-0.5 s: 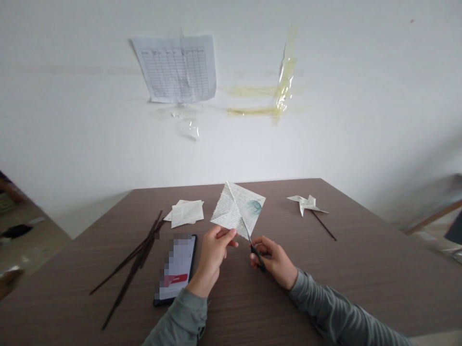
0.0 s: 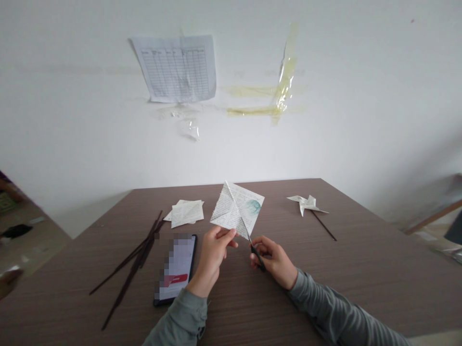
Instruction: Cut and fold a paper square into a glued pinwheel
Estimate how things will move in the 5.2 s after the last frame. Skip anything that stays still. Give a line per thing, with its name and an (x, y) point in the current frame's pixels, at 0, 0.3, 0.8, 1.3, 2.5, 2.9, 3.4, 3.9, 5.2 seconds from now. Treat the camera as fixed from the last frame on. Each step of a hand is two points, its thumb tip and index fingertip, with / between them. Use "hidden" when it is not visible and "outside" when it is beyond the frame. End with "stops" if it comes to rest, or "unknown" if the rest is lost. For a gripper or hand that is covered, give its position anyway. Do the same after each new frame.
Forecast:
printed paper square with a teal mark: (238, 210) (238, 209) (239, 211) (239, 211) (239, 211) (239, 211) (243, 218) (246, 235) (246, 237)
black-handled scissors: (253, 248) (253, 247) (253, 247) (253, 247) (254, 247) (254, 247) (262, 250) (271, 262) (253, 234)
left hand: (239, 229)/(232, 234) (240, 230)/(233, 235) (241, 230)/(234, 235) (241, 231)/(234, 235) (242, 231)/(235, 235) (241, 230)/(233, 236) (235, 236)/(233, 245) (233, 251)/(240, 244) (235, 254)/(242, 248)
right hand: (240, 259)/(250, 250) (241, 257)/(250, 249) (241, 258)/(251, 249) (241, 256)/(250, 249) (242, 257)/(251, 249) (241, 257)/(251, 249) (251, 254)/(259, 250) (258, 267)/(266, 261) (258, 235)/(253, 234)

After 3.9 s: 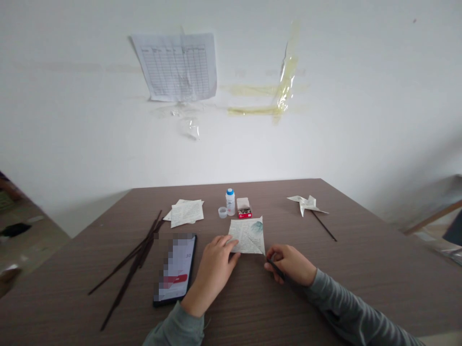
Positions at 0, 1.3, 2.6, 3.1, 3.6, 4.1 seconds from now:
black-handled scissors: (272, 264) (253, 235) (243, 239) (240, 240) (234, 240) (216, 229)
left hand: (233, 252)/(240, 246) (236, 256)/(242, 249) (234, 255)/(242, 247) (233, 256)/(241, 255) (226, 252)/(234, 253) (206, 237)/(212, 241)
right hand: (260, 270)/(267, 263) (259, 237)/(254, 235) (255, 243)/(250, 244) (248, 248)/(245, 250) (253, 250)/(245, 238) (255, 251)/(247, 238)

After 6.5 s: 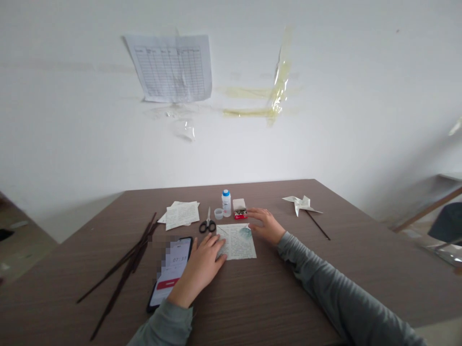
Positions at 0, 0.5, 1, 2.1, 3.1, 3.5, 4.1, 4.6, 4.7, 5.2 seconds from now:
printed paper square with a teal mark: (236, 241) (234, 242) (234, 243) (242, 245) (244, 246) stops
white glue bottle with a blue top: (226, 204) (226, 204) (225, 203) (258, 222) (251, 224) (248, 227) stops
left hand: (219, 254)/(227, 242) (216, 255)/(224, 242) (217, 255)/(223, 242) (227, 258)/(232, 249) (235, 262)/(235, 241) stops
right hand: (247, 227)/(240, 217) (235, 214)/(221, 207) (234, 211)/(217, 203) (252, 225)/(248, 210) (242, 234)/(253, 235) (239, 239)/(250, 238) stops

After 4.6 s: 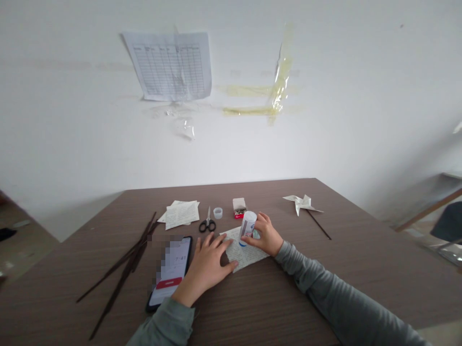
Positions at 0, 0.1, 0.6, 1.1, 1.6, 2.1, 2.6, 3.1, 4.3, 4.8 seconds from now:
white glue bottle with a blue top: (247, 228) (246, 229) (247, 229) (247, 229) (247, 226) (248, 228) (247, 226) (257, 225) (257, 216) (257, 216)
left hand: (234, 263)/(233, 241) (235, 264)/(233, 241) (235, 264)/(234, 241) (235, 265)/(234, 242) (235, 265)/(233, 242) (234, 265)/(233, 241) (235, 264)/(233, 241) (234, 264)/(233, 241) (229, 261)/(230, 244) (226, 258)/(230, 242)
right hand: (238, 239)/(247, 238) (238, 240)/(248, 239) (239, 239)/(248, 238) (239, 238)/(248, 237) (239, 237)/(250, 237) (239, 239)/(249, 239) (239, 237)/(250, 238) (246, 228)/(245, 216) (255, 217)/(267, 214) (254, 220)/(258, 213)

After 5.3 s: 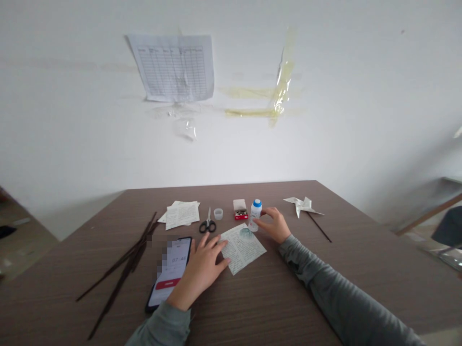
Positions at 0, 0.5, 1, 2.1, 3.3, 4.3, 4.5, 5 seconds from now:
white glue bottle with a blue top: (255, 215) (240, 204) (228, 204) stops
right hand: (252, 220)/(256, 217) (237, 207)/(242, 206) (226, 208)/(228, 206) (242, 235)/(237, 232) (255, 248)/(242, 246) (247, 247)/(240, 250) stops

